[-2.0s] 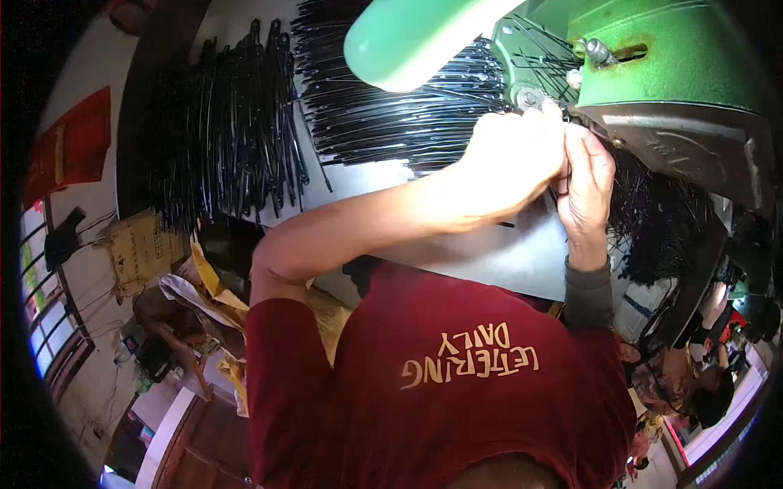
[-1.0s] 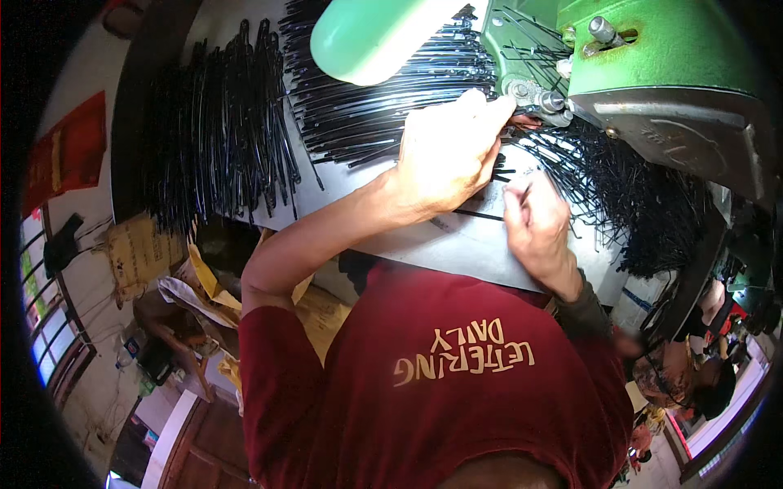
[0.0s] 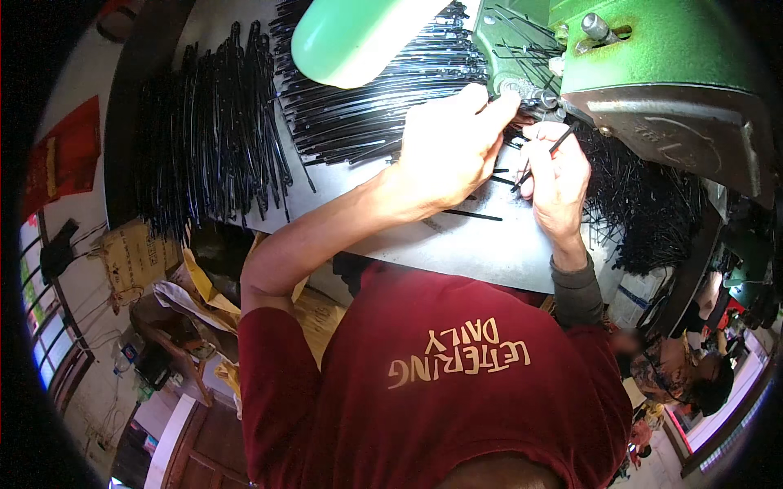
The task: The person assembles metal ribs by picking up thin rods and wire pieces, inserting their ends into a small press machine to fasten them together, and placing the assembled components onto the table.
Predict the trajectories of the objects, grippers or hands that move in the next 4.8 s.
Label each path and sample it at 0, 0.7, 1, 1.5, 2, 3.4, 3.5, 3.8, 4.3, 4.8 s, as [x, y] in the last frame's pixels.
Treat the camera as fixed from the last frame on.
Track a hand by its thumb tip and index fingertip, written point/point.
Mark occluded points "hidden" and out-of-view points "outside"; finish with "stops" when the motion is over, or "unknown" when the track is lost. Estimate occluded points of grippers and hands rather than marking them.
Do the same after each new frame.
short black metal strut: [543, 158] [517, 143] [510, 139] hidden hidden hidden hidden hidden hidden hidden
folded black metal rib: [516, 115] [515, 122] [506, 120] [536, 107] [538, 92] [552, 180] [554, 185] [548, 210] [480, 182] [480, 181]
left hand: [495, 130]/[515, 102] [493, 159]/[507, 123] [479, 144]/[468, 165] [474, 99]/[488, 100] [512, 74]/[524, 76] [516, 131]/[519, 131] [521, 139]/[523, 140] [526, 165]/[523, 168] [508, 130]/[504, 136] [509, 139]/[508, 137]
right hand: [535, 140]/[530, 130] [546, 134]/[527, 135] [539, 124]/[513, 116] [618, 149]/[596, 126] [614, 143]/[598, 119] [682, 208]/[688, 198] [684, 203]/[690, 192] [671, 159]/[674, 148] [543, 160]/[538, 142] [529, 158]/[530, 141]

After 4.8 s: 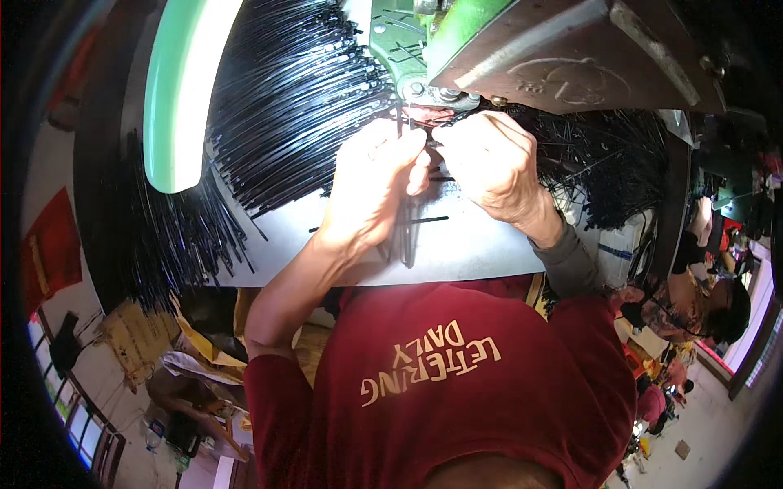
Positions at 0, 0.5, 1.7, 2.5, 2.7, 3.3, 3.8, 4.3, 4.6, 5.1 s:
folded black metal rib: [405, 189] [391, 188] [413, 196] [423, 189] [425, 189] [428, 183] [406, 192] hidden hidden hidden
long thin black rod: hidden hidden [495, 191] [443, 213] [446, 215] [449, 213] [427, 190] hidden hidden hidden
thin hooked wire: hidden hidden hidden hidden hidden hidden hidden hidden [478, 169] [483, 190]
left hand: [421, 140]/[422, 137] [403, 135]/[406, 134] [452, 113]/[451, 92] [458, 117]/[449, 107] [463, 112]/[451, 103] [463, 97]/[451, 90] [457, 92]/[452, 92] [312, 206]/[307, 193] [407, 232]/[407, 223] [411, 234]/[411, 218]
right hand: [452, 150]/[448, 134] [456, 166]/[446, 146] [477, 106]/[463, 113] [441, 163]/[430, 197] [448, 155]/[431, 191] [456, 140]/[435, 177] [416, 213]/[407, 226] [475, 170]/[478, 164] [494, 182]/[498, 179] [496, 204]/[496, 197]

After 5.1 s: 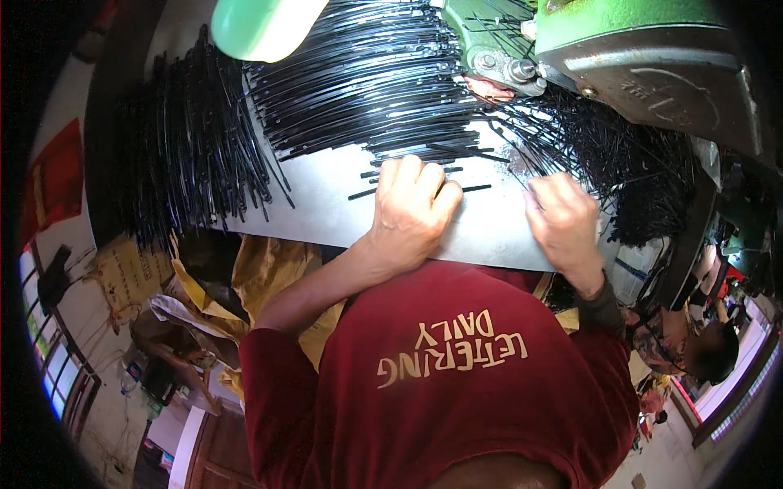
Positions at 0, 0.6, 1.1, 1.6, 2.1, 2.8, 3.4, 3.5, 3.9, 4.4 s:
short black metal strut: [465, 189] [468, 123] [489, 81] [491, 82] [525, 77] [526, 84] [481, 168] [470, 153] [512, 151] [522, 122]
thin hooked wire: [526, 178] [506, 126] [505, 103] [508, 100] [536, 89] [536, 115] [483, 195] [476, 192] hidden hidden
left hand: [447, 207]/[451, 190] [457, 136]/[465, 117] [460, 105]/[477, 85] [460, 111]/[474, 91] [498, 86]/[511, 72] [507, 121]/[526, 81] [373, 46]/[376, 36] [400, 55]/[412, 38] [458, 90]/[484, 65] [470, 88]/[492, 65]
right hand: [535, 194]/[538, 188] [510, 141]/[513, 134] [501, 115]/[502, 110] [503, 111]/[504, 107] [537, 97]/[527, 95] [531, 96]/[516, 96] [492, 174]/[490, 152] [498, 191]/[500, 180] [493, 164]/[494, 160] [508, 115]/[501, 107]

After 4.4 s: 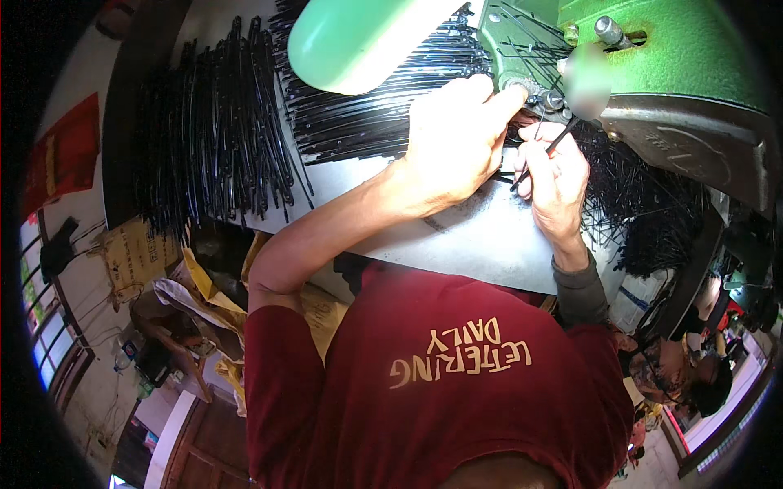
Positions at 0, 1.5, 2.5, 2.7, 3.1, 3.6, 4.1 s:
short black metal strut: [544, 153] [543, 154] [520, 135] [516, 141] hidden hidden hidden
folded black metal rib: [524, 116] [541, 113] [511, 117] [514, 126] [537, 95] [535, 89] [528, 86]
left hand: [498, 114]/[521, 95] [509, 142]/[521, 111] [474, 142]/[475, 157] [473, 151]/[469, 152] [507, 91]/[516, 86] [512, 74]/[523, 78] [510, 67]/[516, 72]
right hand: [531, 143]/[525, 134] [554, 137]/[538, 137] [538, 120]/[508, 115] [549, 123]/[516, 112] [616, 140]/[594, 114] [611, 139]/[594, 116] [604, 139]/[576, 121]

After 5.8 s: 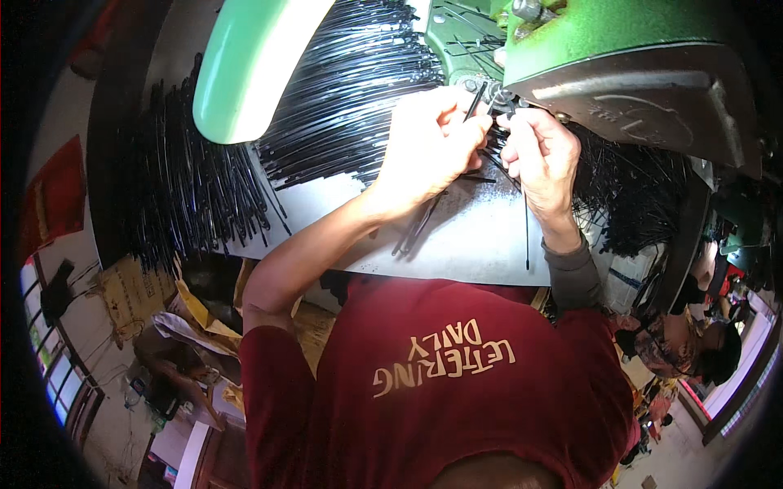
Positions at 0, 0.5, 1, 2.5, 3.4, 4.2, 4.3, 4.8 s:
folded black metal rib: [434, 202] [433, 205] [437, 204] [445, 196] [468, 187] [447, 188] [433, 188] hidden
long thin black rod: [526, 205] [520, 205] [522, 201] [502, 203] [491, 212] [478, 189] [461, 197] hidden
left hand: [490, 125]/[488, 122] [487, 124]/[487, 102] [489, 121]/[491, 101] [499, 117]/[501, 98] [509, 98]/[503, 89] [515, 101]/[510, 102] [505, 94]/[501, 96] [311, 181]/[303, 167]
right hand: [511, 122]/[500, 122] [507, 120]/[493, 117] [514, 118]/[500, 113] [513, 136]/[496, 156] [504, 142]/[483, 168] [453, 241]/[441, 258] [459, 237]/[448, 249] [502, 175]/[513, 172]

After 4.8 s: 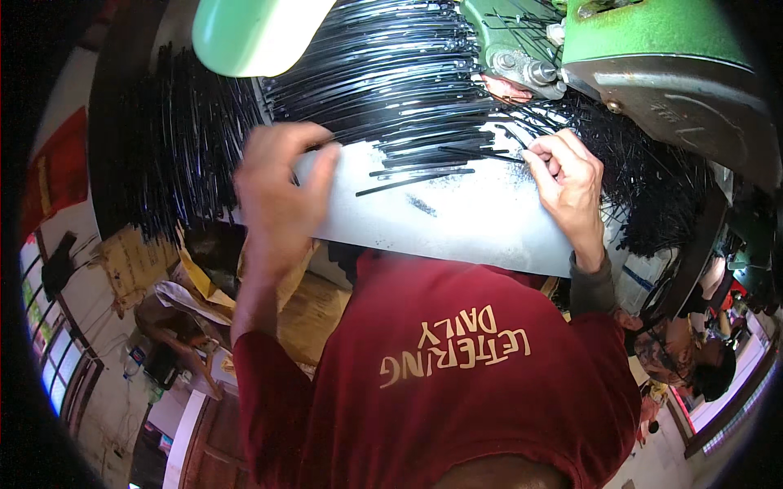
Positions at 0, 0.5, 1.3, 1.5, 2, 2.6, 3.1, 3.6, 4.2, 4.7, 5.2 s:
short black metal strut: hidden hidden [486, 105] [481, 105] [493, 81] [544, 82] [545, 85] [535, 101] [458, 203] [436, 211] [450, 216]
thin hooked wire: hidden [535, 185] [532, 127] [524, 122] [514, 113] [553, 93] [551, 96] hidden hidden hidden [432, 206]
left hand: [326, 148]/[317, 134] [480, 186]/[495, 161] [460, 122]/[474, 98] [456, 113]/[469, 99] [466, 101]/[490, 75] [516, 102]/[532, 79] [506, 105]/[524, 76] [593, 249]/[592, 215] outside/[583, 479] [393, 71]/[391, 58] [407, 73]/[410, 65]
right hand: [529, 157]/[541, 155] [539, 195]/[543, 191] [532, 146]/[533, 130] [524, 139]/[522, 129] [517, 133]/[516, 122] [549, 106]/[541, 92] [548, 103]/[537, 91] [510, 138]/[507, 102] [458, 175]/[441, 189] [436, 224]/[420, 207] [467, 217]/[462, 204]

